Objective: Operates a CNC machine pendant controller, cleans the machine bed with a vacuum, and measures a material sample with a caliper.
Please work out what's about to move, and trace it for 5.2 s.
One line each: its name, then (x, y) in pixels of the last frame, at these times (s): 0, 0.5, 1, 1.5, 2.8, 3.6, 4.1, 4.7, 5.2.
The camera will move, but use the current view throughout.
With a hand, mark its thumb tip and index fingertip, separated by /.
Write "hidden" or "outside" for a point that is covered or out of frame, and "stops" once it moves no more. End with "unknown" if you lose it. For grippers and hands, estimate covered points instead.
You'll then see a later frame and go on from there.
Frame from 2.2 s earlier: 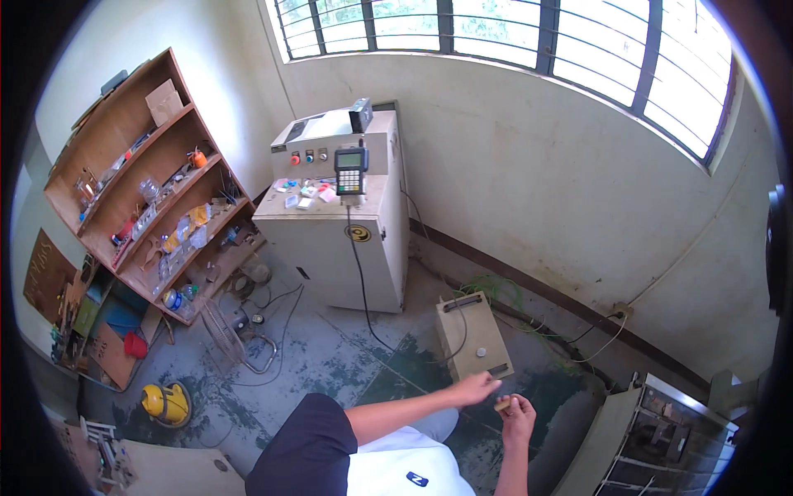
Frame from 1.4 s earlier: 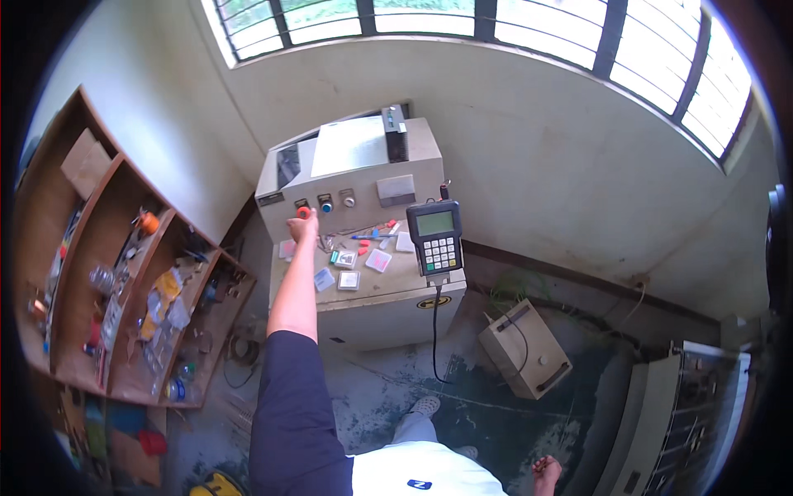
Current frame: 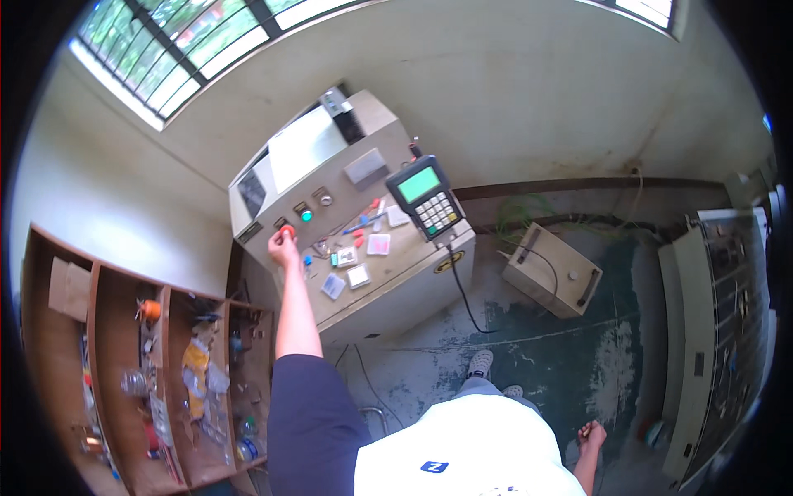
small brass block: hidden hidden hidden hidden hidden (615, 373) (676, 334) (705, 266) (699, 231)
left hand: (284, 228)/(279, 231) (276, 239)/(272, 239) (342, 285)/(338, 282) (486, 364)/(482, 372) (459, 403)/(453, 402) (532, 328)/(528, 325) (676, 320)/(677, 315) (704, 266)/(705, 266) (699, 232)/(698, 231)
right hand: (594, 421)/(592, 422) (592, 422)/(590, 421) (597, 421)/(595, 419) (625, 409)/(621, 410) (581, 284)/(580, 282) (614, 377)/(614, 375) (678, 338)/(680, 334) (724, 286)/(724, 288) (722, 308)/(723, 308)

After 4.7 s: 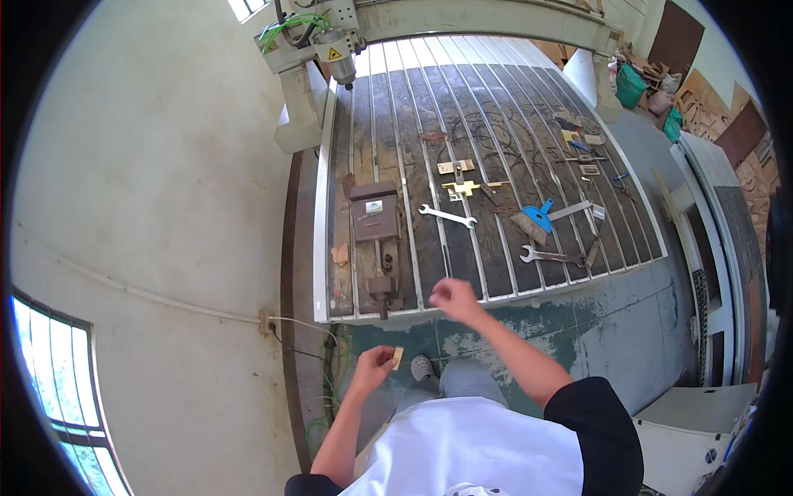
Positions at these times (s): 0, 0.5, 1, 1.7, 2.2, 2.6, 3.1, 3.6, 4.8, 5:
small brass block: (396, 357) (344, 356) (345, 235) (374, 195) (381, 198) (380, 197) (380, 197) (378, 195) (361, 204) (360, 203)
silver open-ended wrench: (447, 216) (442, 217) (449, 221) (435, 286) (370, 321) (345, 299) (410, 311) (419, 325) (415, 314) (352, 308)
left hand: (396, 363)/(396, 355) (345, 358)/(343, 353) (343, 239)/(342, 234) (368, 197)/(372, 195) (372, 198)/(375, 196) (373, 198)/(374, 196) (372, 198)/(374, 196) (372, 194)/(374, 192) (355, 203)/(352, 199) (355, 203)/(352, 198)
right hand: (433, 300)/(436, 293) (458, 226)/(458, 219) (467, 236)/(468, 229) (453, 306)/(459, 300) (381, 336)/(386, 332) (340, 323)/(342, 316) (421, 318)/(438, 314) (436, 326)/(455, 325) (435, 319)/(446, 319) (360, 322)/(360, 314)

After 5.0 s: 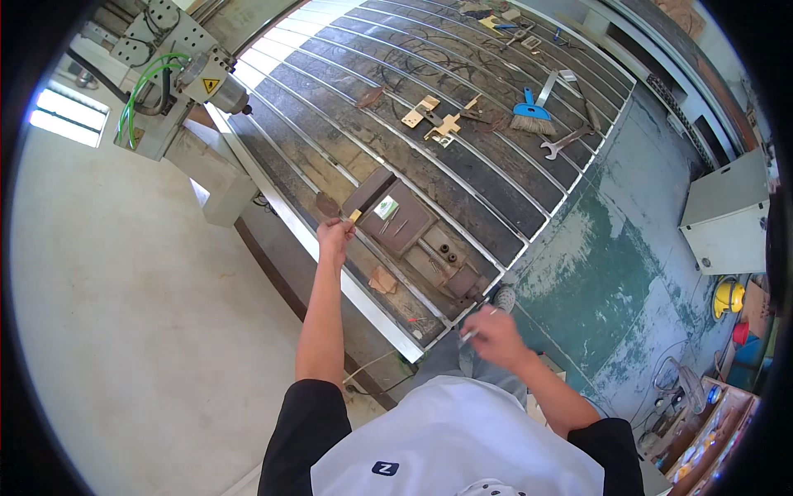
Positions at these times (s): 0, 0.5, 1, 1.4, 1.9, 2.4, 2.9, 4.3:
small brass block: (354, 216) (358, 215) (359, 213) (360, 214) (360, 213) (357, 214) (363, 219) (497, 218)
silver open-ended wrench: (472, 331) (457, 321) (468, 305) (489, 279) (510, 284) (473, 300) (440, 340) (512, 172)
left hand: (350, 220)/(341, 218) (352, 220)/(341, 215) (352, 218)/(344, 216) (353, 218)/(345, 217) (353, 219)/(345, 217) (352, 220)/(347, 219) (362, 224)/(348, 218) (387, 293)/(370, 282)
right hand: (475, 333)/(471, 326) (447, 348)/(449, 349) (465, 312)/(467, 306) (482, 286)/(485, 281) (523, 268)/(518, 273) (476, 304)/(478, 304) (449, 336)/(445, 336) (518, 181)/(518, 173)

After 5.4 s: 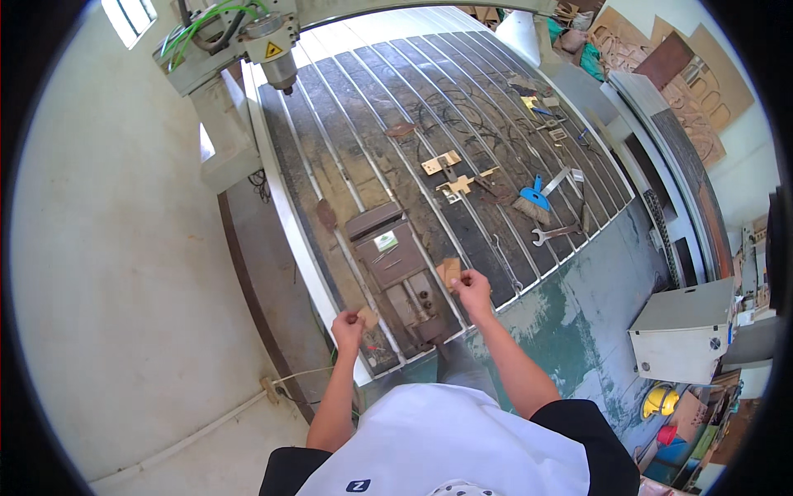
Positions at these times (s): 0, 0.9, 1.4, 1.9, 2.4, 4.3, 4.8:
blue hand brush: (534, 198) (532, 196) (430, 167) (352, 225) (351, 238) (496, 238) (496, 238)
tan square wooden shim: (451, 269) (426, 272) (403, 295) (389, 329) (362, 329) (593, 285) (640, 322)
brown rectangular wooden shim: (444, 277) (421, 271) (399, 297) (383, 334) (352, 336) (608, 277) (608, 254)
left hand: (361, 316)/(356, 311) (429, 280)/(426, 277) (410, 300)/(408, 298) (395, 336)/(389, 331) (363, 340)/(363, 334) (595, 280)/(592, 280) (596, 256)/(593, 255)
right hand: (454, 280)/(457, 279) (530, 214)/(544, 189) (442, 171)/(436, 163) (363, 227)/(360, 223) (365, 238)/(362, 233) (594, 281)/(594, 277) (647, 320)/(646, 319)

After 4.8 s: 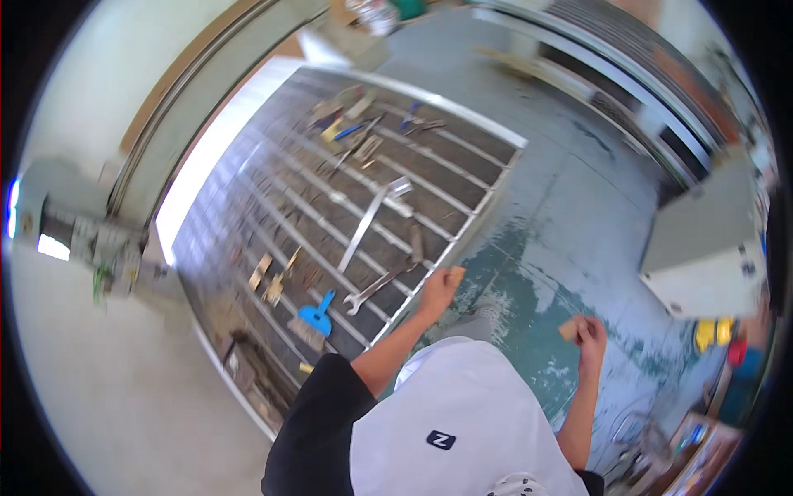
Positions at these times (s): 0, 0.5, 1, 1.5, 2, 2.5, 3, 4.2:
small brass block: (306, 368) (306, 368) (307, 370) (307, 369) (302, 364) (409, 325) (628, 344) (739, 346)
tan square wooden shim: (570, 329) (561, 339) (542, 354) (486, 347) (390, 318) hidden hidden hidden
brown rectangular wooden shim: (456, 274) (362, 351) (329, 373) (329, 373) (329, 373) hidden hidden hidden
left hand: (450, 278)/(449, 277) (362, 349)/(359, 351) (324, 366)/(321, 370) (317, 365)/(313, 372) (311, 368)/(311, 370) (401, 329)/(405, 323) (606, 339)/(608, 333) (729, 345)/(729, 342)
right hand: (581, 324)/(581, 320) (568, 331)/(568, 327) (548, 345)/(548, 340) (493, 340)/(492, 334) (393, 313)/(394, 307) (492, 333)/(495, 326) (544, 434)/(543, 434) (679, 415)/(677, 414)

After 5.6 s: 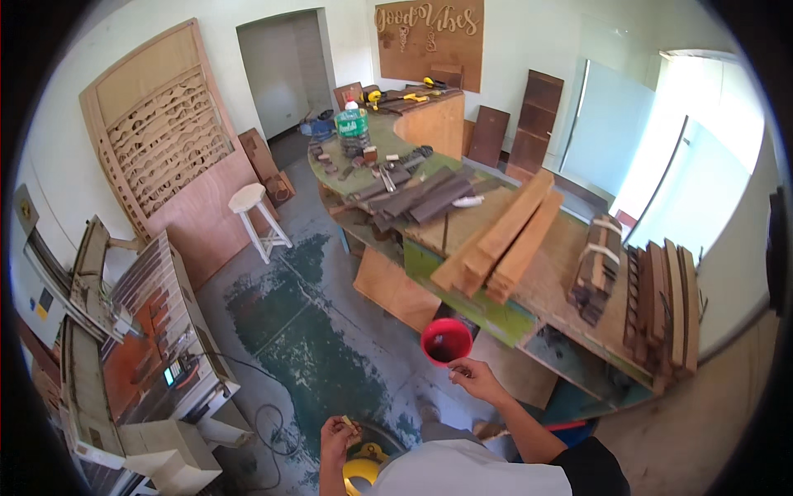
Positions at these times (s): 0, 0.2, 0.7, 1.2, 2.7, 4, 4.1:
small brass block: (348, 424) (336, 390) (275, 340) (235, 301) (190, 286) (236, 182) (242, 171)
left hand: (351, 429)/(345, 420) (341, 395)/(335, 388) (307, 314)/(305, 311) (239, 301)/(237, 300) (194, 282)/(192, 286) (236, 182)/(237, 183) (244, 172)/(244, 172)
right hand: (449, 374)/(448, 367) (429, 328)/(427, 320) (363, 260)/(361, 258) (258, 217)/(258, 220) (192, 224)/(191, 227) (291, 128)/(290, 129) (301, 117)/(301, 118)

